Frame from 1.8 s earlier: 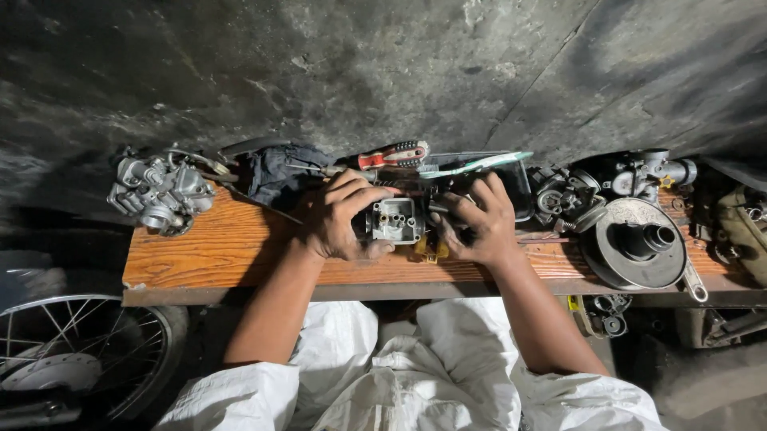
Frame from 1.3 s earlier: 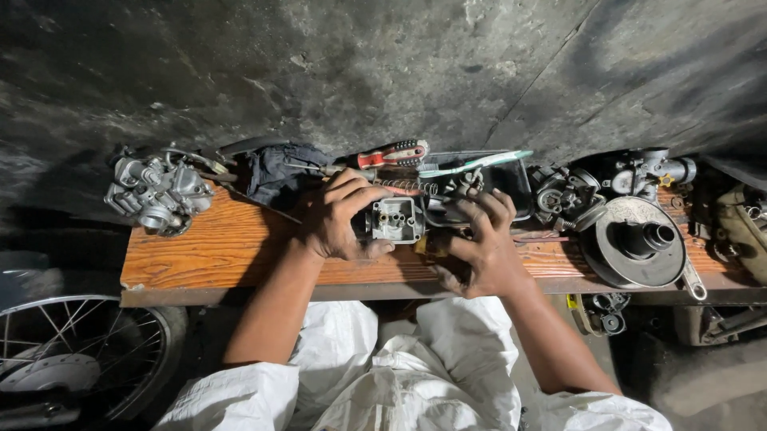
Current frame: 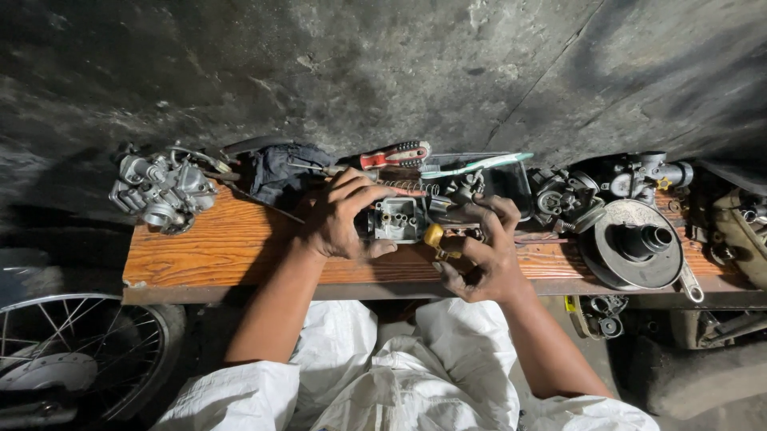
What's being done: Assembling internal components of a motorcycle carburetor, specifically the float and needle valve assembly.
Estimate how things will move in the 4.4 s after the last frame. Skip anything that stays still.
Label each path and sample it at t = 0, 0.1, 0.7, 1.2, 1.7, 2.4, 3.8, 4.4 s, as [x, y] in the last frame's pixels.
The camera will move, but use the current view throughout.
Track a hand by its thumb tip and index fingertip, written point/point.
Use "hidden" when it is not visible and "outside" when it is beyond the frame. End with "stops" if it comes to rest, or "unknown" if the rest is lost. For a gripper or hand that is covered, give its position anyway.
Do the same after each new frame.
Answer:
open grey carburetor body: [393, 220] [393, 220] [378, 217] [376, 217] [377, 217] [386, 217] [398, 221] [398, 221]
yellow carburetor float: [440, 241] [439, 239] [415, 213] [405, 205] [400, 198] [401, 198] [445, 219] [439, 242]
left hand: [403, 251]/[400, 194] [403, 253]/[400, 194] [389, 248]/[390, 189] [392, 243]/[391, 191] [393, 239]/[387, 183] [402, 212]/[396, 178] [442, 283]/[440, 281] [410, 253]/[404, 228]
right hand: [438, 264]/[446, 249] [436, 261]/[444, 245] [409, 230]/[422, 223] [400, 220]/[408, 209] [387, 216]/[398, 203] [398, 221]/[402, 200] [440, 248]/[452, 220] [441, 275]/[450, 241]

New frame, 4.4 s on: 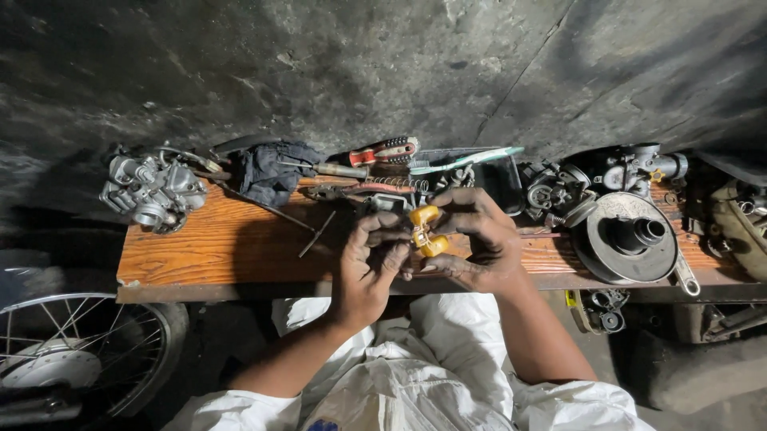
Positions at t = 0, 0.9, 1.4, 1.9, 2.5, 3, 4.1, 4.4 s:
left hand: [401, 243]/[395, 218] [402, 254]/[390, 216] [407, 252]/[396, 217] [410, 251]/[401, 221] [416, 250]/[409, 222] [417, 249]/[411, 225] [420, 236]/[416, 220] [415, 239]/[413, 220]

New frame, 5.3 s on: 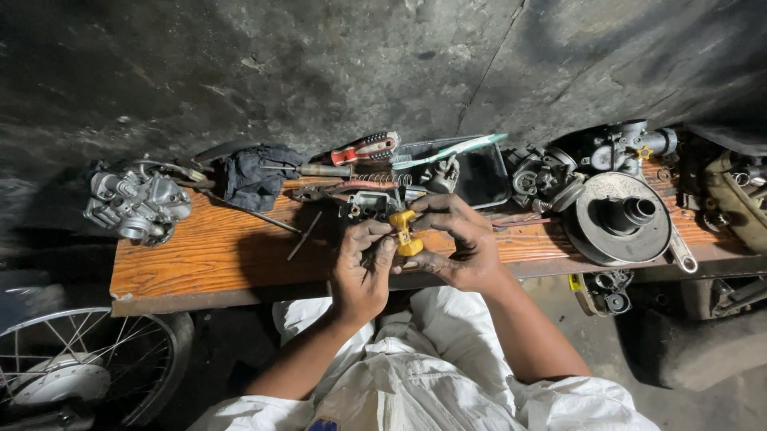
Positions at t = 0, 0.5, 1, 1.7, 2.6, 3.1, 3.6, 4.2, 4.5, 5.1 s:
open grey carburetor body: [367, 208] [367, 208] [367, 208] [367, 208] [367, 208] [359, 217] [354, 220] [359, 221] stops
yellow carburetor float: [405, 233] [408, 230] [408, 233] [407, 233] [402, 224] [369, 211] [362, 213] stops
left hand: [383, 239]/[381, 227] [390, 239]/[391, 228] [389, 240]/[391, 231] [393, 243]/[378, 222] [365, 229]/[359, 214] [336, 216]/[339, 201] [344, 218]/[350, 206] [346, 216]/[351, 208] stops
right hand: [405, 258]/[416, 228] [407, 254]/[419, 224] [405, 252]/[413, 226] [407, 252]/[417, 226] [398, 247]/[409, 214] [366, 231]/[374, 200] [359, 233]/[363, 202] stops

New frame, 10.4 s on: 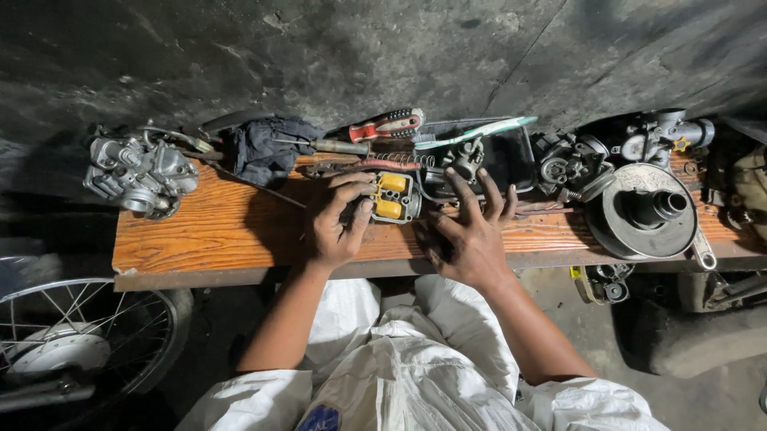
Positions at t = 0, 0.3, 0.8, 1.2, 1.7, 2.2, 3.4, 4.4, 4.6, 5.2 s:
thin metal float pin: hidden hidden hidden hidden hidden [413, 225] [426, 215] [423, 222] [421, 222] [418, 234]
left hand: [372, 201]/[377, 192] [374, 202]/[379, 193] [374, 202]/[379, 192] [373, 202]/[378, 193] [376, 200]/[380, 192] [375, 200]/[377, 192] [393, 212]/[391, 194] [418, 221]/[417, 212] [411, 219]/[412, 213] [409, 230]/[412, 225]
right hand: [426, 238]/[429, 215] [422, 234]/[425, 223] [420, 249]/[419, 224] [423, 227]/[427, 225] [425, 225]/[433, 224] [431, 224]/[437, 220] [434, 222]/[444, 210] [432, 219]/[445, 219] [439, 219]/[448, 217] [426, 247]/[427, 223]

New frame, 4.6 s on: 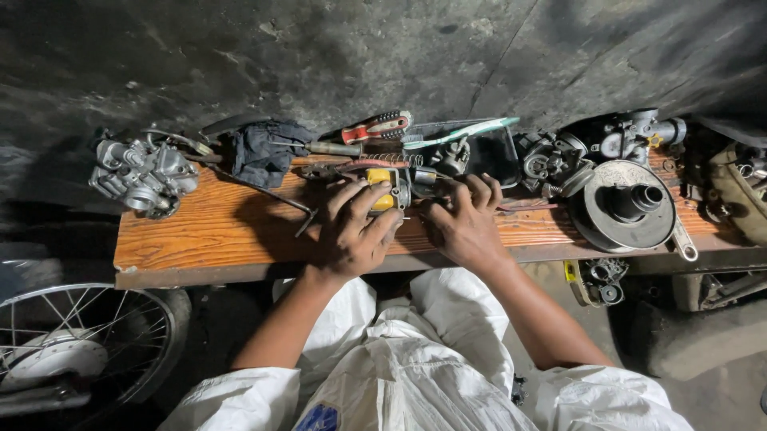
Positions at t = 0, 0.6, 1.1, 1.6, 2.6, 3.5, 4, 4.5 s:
open grey carburetor body: [386, 189] [386, 189] [386, 189] [378, 204] stops
thin metal float pin: [407, 218] [404, 229] [393, 227] [396, 222] [391, 215] stops
left hand: [397, 215]/[398, 209] [395, 226]/[398, 221] [366, 216]/[357, 176] [383, 235]/[370, 193] [385, 233]/[382, 208] [368, 217]/[378, 214] [374, 218]/[382, 212] [375, 219]/[381, 212]
right hand: [427, 217]/[435, 214] [415, 244]/[415, 220] [408, 232]/[410, 222] [410, 224]/[410, 217] [403, 219]/[403, 210] [399, 215]/[402, 211] stops

